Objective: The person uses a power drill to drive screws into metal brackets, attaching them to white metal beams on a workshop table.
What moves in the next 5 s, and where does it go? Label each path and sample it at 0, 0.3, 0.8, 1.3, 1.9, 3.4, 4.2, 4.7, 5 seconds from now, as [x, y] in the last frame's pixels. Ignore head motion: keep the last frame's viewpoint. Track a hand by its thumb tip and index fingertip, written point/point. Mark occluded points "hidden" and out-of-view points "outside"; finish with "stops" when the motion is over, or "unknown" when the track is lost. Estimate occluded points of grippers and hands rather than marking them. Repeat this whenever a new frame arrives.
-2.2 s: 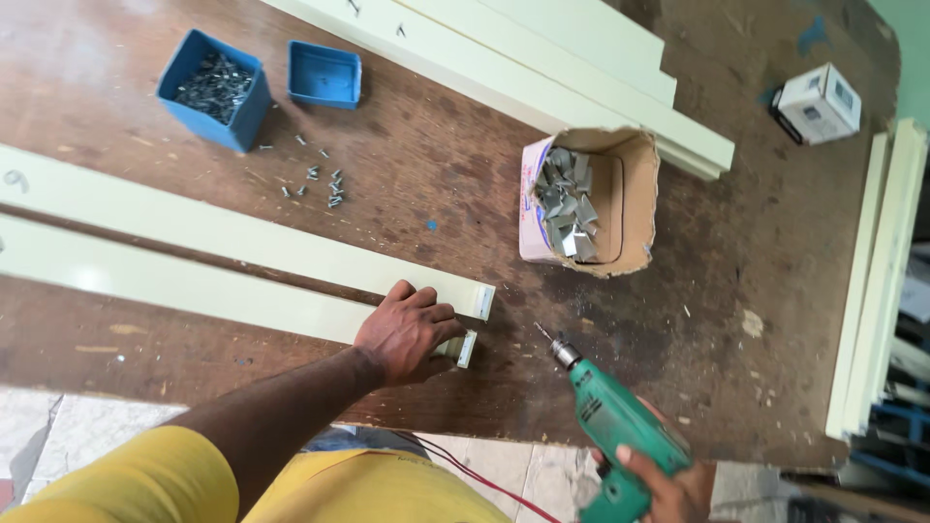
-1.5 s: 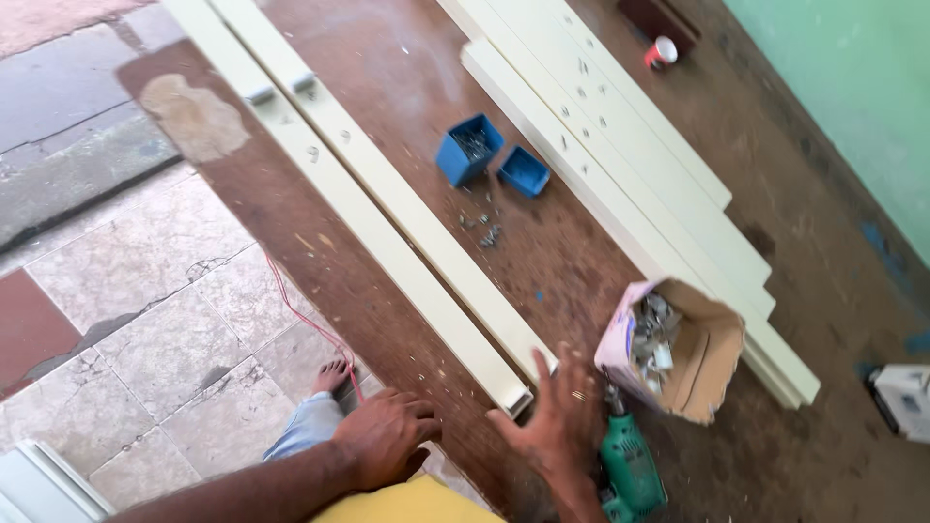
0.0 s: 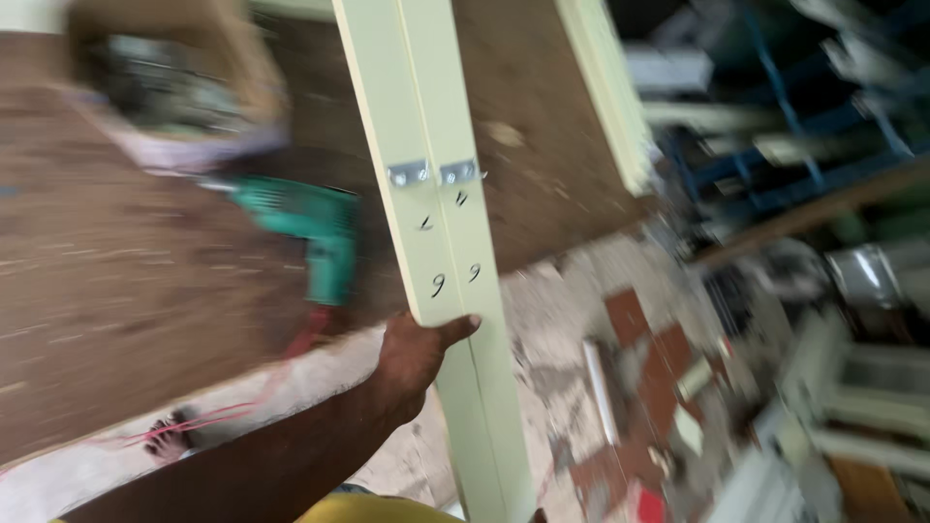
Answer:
white metal beam marked 6: [417, 218] [495, 281] [616, 243] [743, 226] [756, 211] [749, 213] [765, 215] [762, 216] [758, 219]
white metal beam marked 6: [464, 211] [510, 274] [616, 243] [730, 225] [741, 205] [707, 220] [715, 221] stops
left hand: [472, 325]/[472, 317] [537, 362]/[529, 360] [614, 404]/[602, 401] [696, 438]/[679, 429] [753, 398]/[738, 392] [766, 273]/[727, 252] [748, 290]/[712, 251] [729, 293]/[702, 254] [734, 305]/[703, 268]
right hand: [501, 519]/[552, 462] [568, 518]/[613, 461] [631, 484]/[668, 431] [694, 376]/[728, 350] [718, 364]/[737, 335] [718, 385]/[724, 355] [725, 390]/[744, 353] [736, 378]/[751, 344] [721, 381]/[751, 345]

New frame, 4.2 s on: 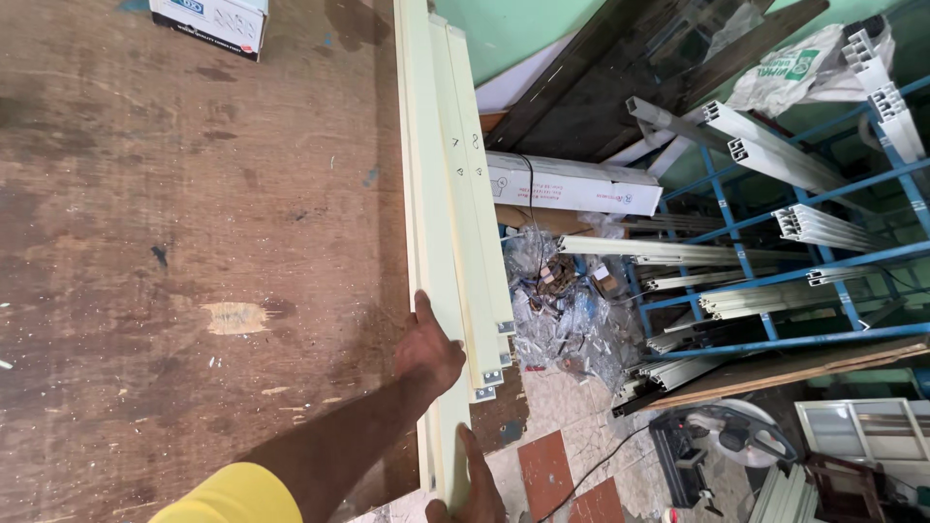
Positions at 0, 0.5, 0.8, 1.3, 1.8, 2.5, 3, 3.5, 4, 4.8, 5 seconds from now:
white metal beam marked 6: [433, 240] [430, 243] [433, 246] [441, 248] [449, 237] [223, 13] stops
white metal beam marked 6: [414, 244] [412, 247] [419, 250] [423, 252] [219, 36] stops
left hand: [459, 344]/[412, 289] [440, 349]/[411, 292] [447, 366]/[418, 309] [468, 364]/[434, 306] [437, 412]/[419, 352] [394, 510]/[403, 481] outside outside outside outside outside
right hand: [438, 500]/[468, 432] [440, 486]/[469, 422] [443, 477]/[482, 416] [462, 452]/[495, 414] [508, 467]/[513, 467] [499, 439]/[482, 434] [257, 512]/[243, 493] outside outside outside outside

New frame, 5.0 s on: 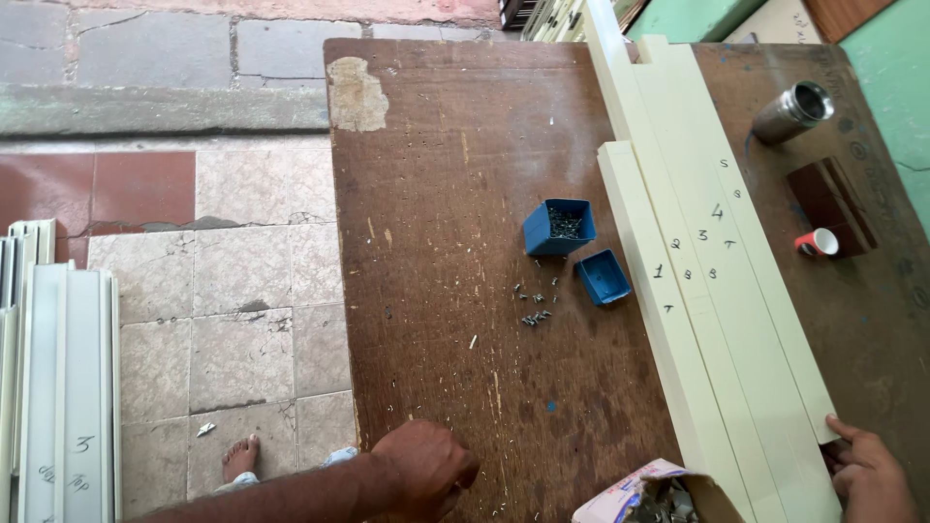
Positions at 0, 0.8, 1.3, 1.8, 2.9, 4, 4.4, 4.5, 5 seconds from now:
white metal beam marked 5 B: [745, 221] [804, 404] [510, 278] [433, 224] [405, 183] [403, 192] stops
white metal beam marked 5 T: hidden [771, 404] [492, 276] [418, 218] [436, 167] [437, 178] stops
small silver screw: hidden hidden hidden hidden hidden [493, 228] [529, 238] [537, 241] [540, 280]
left hand: [456, 490]/[456, 488] outside/[798, 501] [517, 420]/[519, 395] [407, 322]/[414, 321] [389, 285]/[439, 294] [402, 426]/[411, 418] [519, 281]/[533, 283] [518, 282]/[530, 286] [506, 344]/[503, 340]
right hand: [832, 460]/[832, 427] outside outside [480, 483]/[500, 495] [435, 455]/[473, 467] outside outside outside outside

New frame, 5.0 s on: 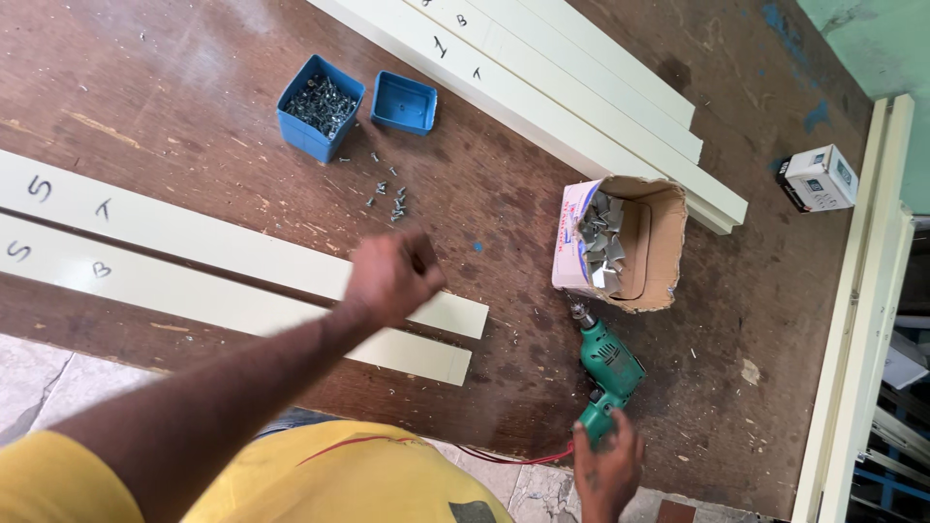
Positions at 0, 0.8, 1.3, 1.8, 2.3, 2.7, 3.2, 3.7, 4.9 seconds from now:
green power drill: [610, 369] [651, 449] [658, 497] outside outside outside outside [679, 515] [655, 505]
handful of metal angle brackets: [602, 240] [602, 240] [602, 240] [602, 240] [620, 235] [617, 239] [652, 262] [542, 213] [475, 184]
small silver screw: [463, 248] [646, 385] [667, 411] [714, 389] [725, 434] [718, 426] [692, 406] [644, 362] [601, 354]
left hand: [436, 267]/[429, 266] [563, 314]/[559, 329] [575, 319]/[576, 334] [653, 308]/[658, 295] [615, 282]/[650, 302] [622, 283]/[644, 291] [652, 277]/[655, 247] [551, 231]/[564, 210] [502, 319]/[516, 278]
right hand: [573, 429]/[604, 418] [646, 495]/[627, 421] outside/[642, 433] outside/[689, 506] outside outside outside outside/[635, 479] outside/[628, 464]

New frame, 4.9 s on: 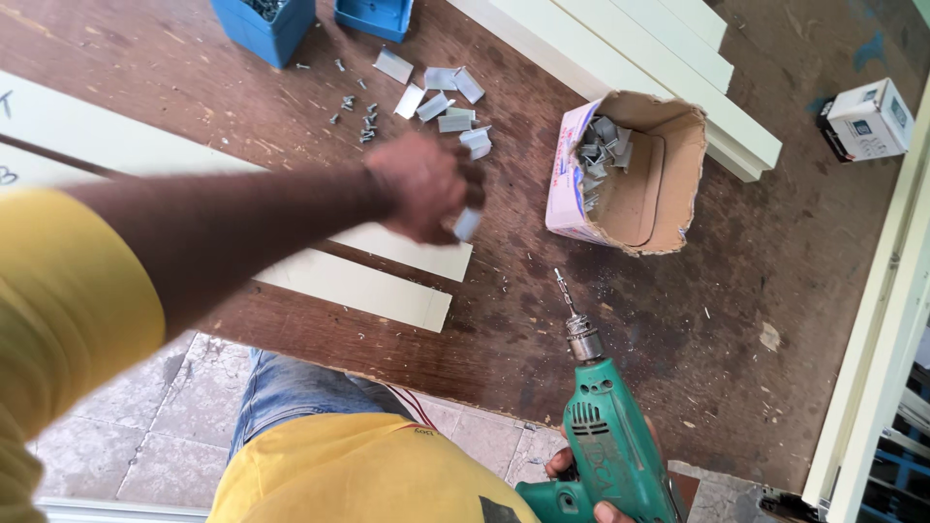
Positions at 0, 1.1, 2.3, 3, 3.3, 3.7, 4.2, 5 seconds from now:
green power drill: [610, 439] [594, 394] [550, 352] [538, 307] [527, 299] [513, 294] [534, 283] [557, 378]
white metal beam marked 5 T: [160, 148] [117, 145] [116, 150] [123, 149] [131, 149] [132, 152] [122, 147] [124, 139]
small metal angle bracket: [466, 224] [455, 256] [453, 257] [454, 257] [452, 259] [450, 253] [453, 257] [455, 247]
small silver screw: [558, 273] [496, 241] [450, 253] [438, 249] [436, 243] hidden hidden hidden
left hand: [458, 245]/[478, 200] [440, 280]/[451, 236] [438, 277]/[444, 238] [440, 281]/[446, 237] [441, 277]/[444, 237] [439, 278]/[443, 238] [443, 280]/[441, 242] [368, 134]/[351, 121]
right hand: [588, 486]/[596, 403] [585, 448]/[626, 355] [554, 412]/[569, 316] [544, 360]/[538, 262] [538, 356]/[523, 260] [546, 357]/[501, 253] [561, 341]/[535, 253] [556, 423]/[568, 341]

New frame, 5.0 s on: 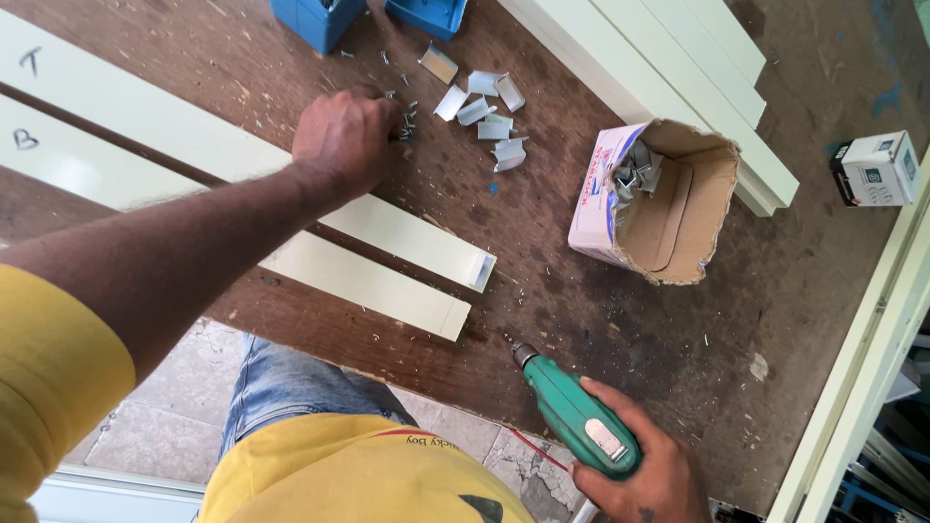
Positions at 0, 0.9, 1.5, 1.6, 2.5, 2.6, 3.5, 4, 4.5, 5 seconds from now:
green power drill: [577, 414] [610, 430] [621, 433] [619, 435] [571, 394] [571, 393] [546, 366] [559, 370] [587, 432] [585, 419]
white metal beam marked 5 T: [174, 128] [174, 128] [174, 128] [174, 128] [186, 146] [187, 146] [176, 147] [161, 151] [184, 122] [184, 122]
small metal angle bracket: [450, 103] [450, 103] [450, 103] [450, 103] [450, 103] [450, 103] [450, 103] [450, 103] [462, 102] [455, 260]
small silver screw: [401, 134] [492, 260] [500, 265] [500, 268] [480, 292] [480, 292] [475, 281] hidden hidden hidden
left hand: [407, 149]/[390, 134] [480, 250]/[488, 265] [490, 249]/[501, 268] [492, 249]/[503, 268] [466, 296]/[477, 253] [465, 297]/[477, 254] [463, 289]/[474, 256] [460, 297]/[475, 258] [449, 130]/[474, 79] [446, 274]/[476, 235]
right hand: [575, 460]/[589, 377] [600, 489]/[642, 402] [611, 493]/[654, 404] [614, 494]/[656, 404] [572, 453]/[588, 367] [574, 456]/[588, 368] [566, 424]/[539, 322] [585, 435]/[572, 333] [589, 481]/[602, 399] [582, 461]/[599, 381]

